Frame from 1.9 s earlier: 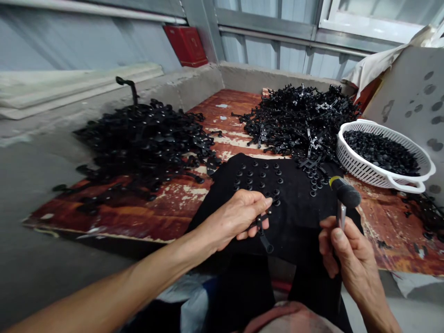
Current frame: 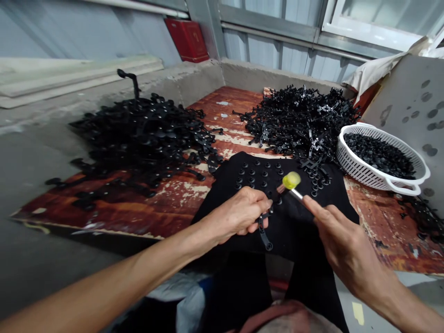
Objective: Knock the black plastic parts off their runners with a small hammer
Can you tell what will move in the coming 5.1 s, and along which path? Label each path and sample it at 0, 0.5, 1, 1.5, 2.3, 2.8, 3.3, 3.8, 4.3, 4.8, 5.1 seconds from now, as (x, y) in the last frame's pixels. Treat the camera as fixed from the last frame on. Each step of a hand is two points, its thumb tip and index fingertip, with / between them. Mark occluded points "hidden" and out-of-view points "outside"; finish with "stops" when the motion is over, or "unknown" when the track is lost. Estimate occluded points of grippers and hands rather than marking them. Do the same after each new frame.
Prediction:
small hammer with yellow and black head: (301, 199) (297, 201) (318, 203) (295, 191) (306, 184) (307, 184) (301, 186) (323, 193) (325, 199) (324, 200) (316, 201)
black plastic runner with branching arms: (262, 224) (261, 223) (262, 212) (286, 225) (284, 210) (280, 202) (270, 208) (268, 196) stops
left hand: (275, 203)/(268, 216) (272, 203)/(269, 214) (270, 200)/(261, 213) (290, 220)/(280, 233) (280, 205)/(279, 217) (275, 202)/(263, 182) (288, 210)/(273, 213) (272, 194)/(265, 196) (271, 192)/(263, 193) (272, 192)/(264, 193) (271, 193)/(265, 196)
right hand: (325, 228)/(302, 198) (322, 232)/(299, 204) (325, 216)/(316, 197) (296, 210)/(296, 214) (293, 201)/(300, 202) (294, 198)/(300, 203) (287, 199)/(295, 206) (311, 205)/(314, 210) (320, 210)/(315, 216) (318, 211)/(314, 215) (320, 214)/(314, 223)

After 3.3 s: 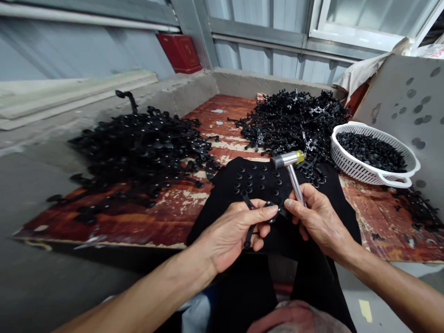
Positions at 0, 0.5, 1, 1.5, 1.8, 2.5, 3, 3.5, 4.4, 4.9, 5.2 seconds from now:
small hammer with yellow and black head: (296, 186) (317, 191) (320, 197) (319, 198) (311, 200) (303, 181) (309, 184) (311, 203) stops
black plastic runner with branching arms: (267, 209) (265, 198) (266, 196) (266, 196) (267, 197) (267, 198) (267, 200) (255, 217) (237, 211) stops
left hand: (284, 210)/(271, 214) (269, 196)/(262, 199) (268, 194)/(260, 196) (268, 194)/(261, 195) (268, 195)/(263, 198) (270, 194)/(263, 198) (271, 196)/(264, 199) (258, 210)/(253, 211) (246, 193)/(237, 203) stops
right hand: (282, 199)/(291, 205) (305, 203)/(310, 209) (314, 208)/(312, 214) (313, 208)/(310, 213) (315, 212)/(310, 221) (319, 215)/(302, 181) (318, 213)/(303, 181) (319, 218)/(309, 198) stops

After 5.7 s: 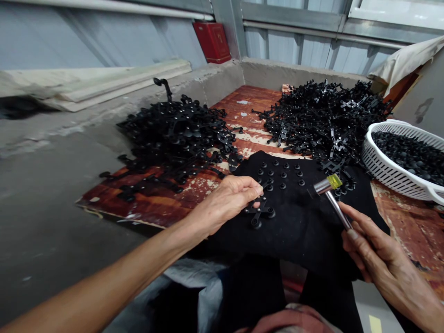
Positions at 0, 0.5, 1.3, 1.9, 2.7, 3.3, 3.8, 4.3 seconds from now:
small hammer with yellow and black head: (339, 210) (338, 210) (333, 212) (334, 211) (328, 212) (293, 180) (292, 180) (301, 190)
right hand: (347, 230)/(336, 207) (347, 231)/(335, 206) (345, 233)/(332, 208) (345, 231)/(331, 208) (339, 233)/(325, 206) (313, 214)/(293, 180) (313, 214)/(294, 180) (316, 212)/(301, 186)

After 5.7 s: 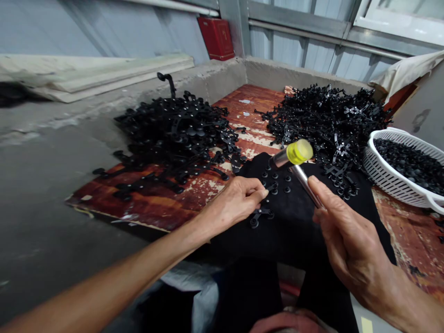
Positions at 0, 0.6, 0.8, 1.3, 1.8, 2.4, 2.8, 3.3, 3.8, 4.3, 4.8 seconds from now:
small hammer with yellow and black head: (307, 185) (294, 190) (309, 188) (306, 191) (308, 191) (304, 192) (294, 192) (297, 185) (293, 190) (294, 190) (295, 193)
right hand: (320, 222)/(305, 180) (316, 221)/(296, 190) (323, 216)/(308, 185) (322, 218)/(308, 188) (322, 216)/(307, 187) (321, 219)/(306, 189) (316, 220)/(298, 191) (317, 218)/(299, 184) (319, 224)/(297, 192) (322, 221)/(301, 187) (320, 222)/(300, 194)

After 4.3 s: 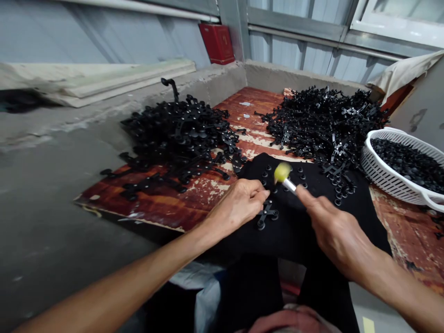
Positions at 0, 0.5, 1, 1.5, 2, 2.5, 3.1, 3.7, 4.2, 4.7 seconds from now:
small hammer with yellow and black head: (293, 188) (294, 191) (303, 195) (301, 201) (305, 203) (307, 202) stops
black plastic runner with branching arms: (264, 209) (265, 211) (262, 209) (264, 211) (261, 218) (242, 212) (247, 207) (249, 209) stops
left hand: (266, 193)/(259, 206) (270, 195)/(263, 209) (244, 197)/(230, 217) (268, 196)/(252, 204) (265, 199)/(251, 211) (246, 193)/(240, 206) (256, 184)/(245, 199) (257, 184)/(245, 200) (256, 187)/(246, 202) (253, 191)/(252, 203)
right hand: (320, 218)/(299, 185) (318, 219)/(298, 192) (321, 220)/(304, 192) (316, 224)/(300, 199) (319, 222)/(304, 200) stops

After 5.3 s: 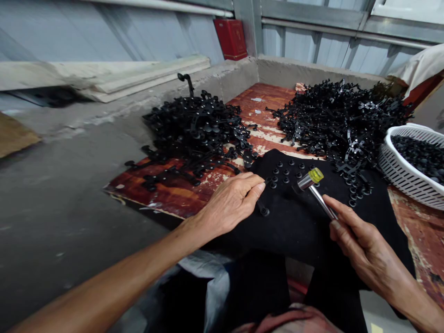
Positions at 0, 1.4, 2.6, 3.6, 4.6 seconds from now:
small hammer with yellow and black head: (322, 201) (322, 202) (293, 178) (304, 186) (356, 205)
black plastic runner with branching arms: (260, 202) (262, 201) (263, 203) (266, 206) (233, 157)
left hand: (262, 184)/(262, 196) (268, 185)/(264, 193) (267, 185)/(265, 194) (268, 189)/(264, 196) (236, 144)/(236, 148)
right hand: (333, 224)/(320, 199) (334, 224)/(321, 198) (317, 212)/(295, 179) (323, 217)/(306, 185) (365, 220)/(355, 202)

